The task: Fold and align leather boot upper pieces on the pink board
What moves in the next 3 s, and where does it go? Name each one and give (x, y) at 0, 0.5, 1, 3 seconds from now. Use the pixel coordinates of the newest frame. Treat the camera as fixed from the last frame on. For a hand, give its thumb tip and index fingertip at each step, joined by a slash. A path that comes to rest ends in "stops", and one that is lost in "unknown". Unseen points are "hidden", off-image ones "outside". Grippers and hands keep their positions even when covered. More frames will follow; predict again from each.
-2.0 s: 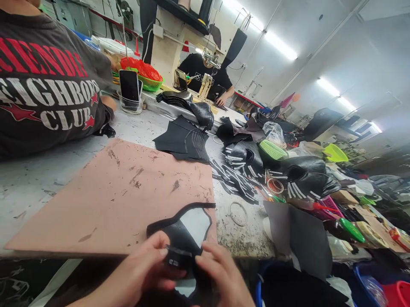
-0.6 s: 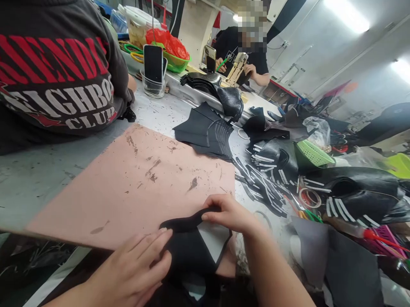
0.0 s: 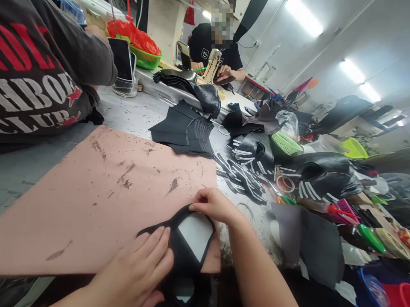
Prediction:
black leather boot upper with white patches: (183, 260) (186, 259) (171, 266) (98, 259)
left hand: (167, 290)/(168, 256) (184, 289)/(187, 230) (134, 294)/(152, 263) outside
right hand: (190, 208)/(197, 210) (190, 206)/(192, 207) (198, 224)/(188, 211) (93, 271)/(106, 263)

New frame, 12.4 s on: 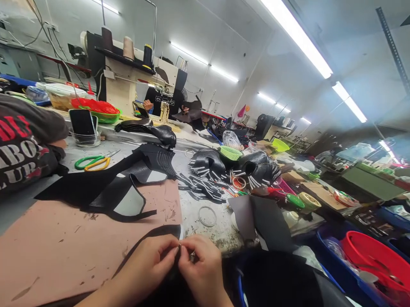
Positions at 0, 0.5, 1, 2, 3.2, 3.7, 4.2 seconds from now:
black leather boot upper with white patches: (112, 188) (112, 188) (112, 188) (112, 188) (121, 180) (103, 156) hidden
U-shaped black leather vamp: (154, 239) (142, 248) (140, 252) (123, 295) (82, 217) (51, 238) (13, 265)
left hand: (178, 248)/(181, 259) (181, 277)/(186, 288) unknown
right hand: (185, 247)/(178, 249) (197, 247)/(196, 251) (153, 237)/(158, 236) (144, 250)/(134, 257) (167, 191)/(162, 180) (171, 168)/(165, 167) (230, 236)/(235, 219)

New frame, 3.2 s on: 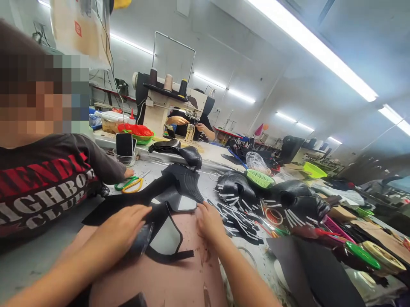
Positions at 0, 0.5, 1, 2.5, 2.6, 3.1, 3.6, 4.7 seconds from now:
black leather boot upper with white patches: (163, 205) (180, 195) hidden outside outside (179, 301) (175, 299) (184, 302)
U-shaped black leather vamp: (131, 247) (103, 270) (68, 298) outside outside outside outside outside
right hand: (202, 219)/(197, 205) (224, 202)/(220, 201) unknown

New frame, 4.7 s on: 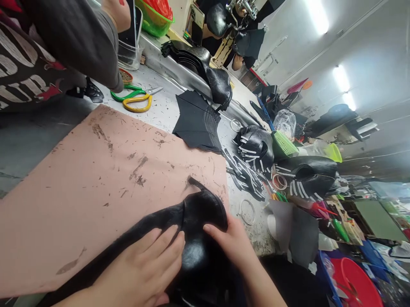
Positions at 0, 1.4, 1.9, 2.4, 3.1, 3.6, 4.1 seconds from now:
black leather boot upper with white patches: (200, 246) hidden (215, 269) (192, 221) (191, 230) (202, 276) (213, 263)
U-shaped black leather vamp: (112, 254) hidden (114, 228) (77, 229) hidden hidden outside

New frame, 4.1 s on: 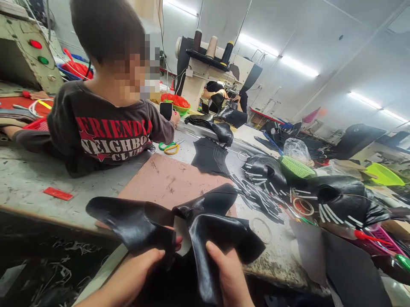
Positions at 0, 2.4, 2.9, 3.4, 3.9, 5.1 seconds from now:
black leather boot upper with white patches: (215, 235) (211, 238) (216, 228) (224, 223) (222, 217) (204, 195)
U-shaped black leather vamp: (131, 223) (136, 228) (151, 210) (143, 218) (149, 206) (180, 245)
left hand: (168, 248)/(172, 245) (185, 256)/(178, 272) (187, 238)/(188, 224) (186, 251)/(183, 245) (187, 214)/(191, 207) (152, 210)/(174, 208)
right hand: (208, 240)/(207, 226) (198, 248)/(203, 233) (212, 239)/(212, 227) (189, 256)/(184, 228) (215, 251)/(209, 224) (221, 240)/(210, 223)

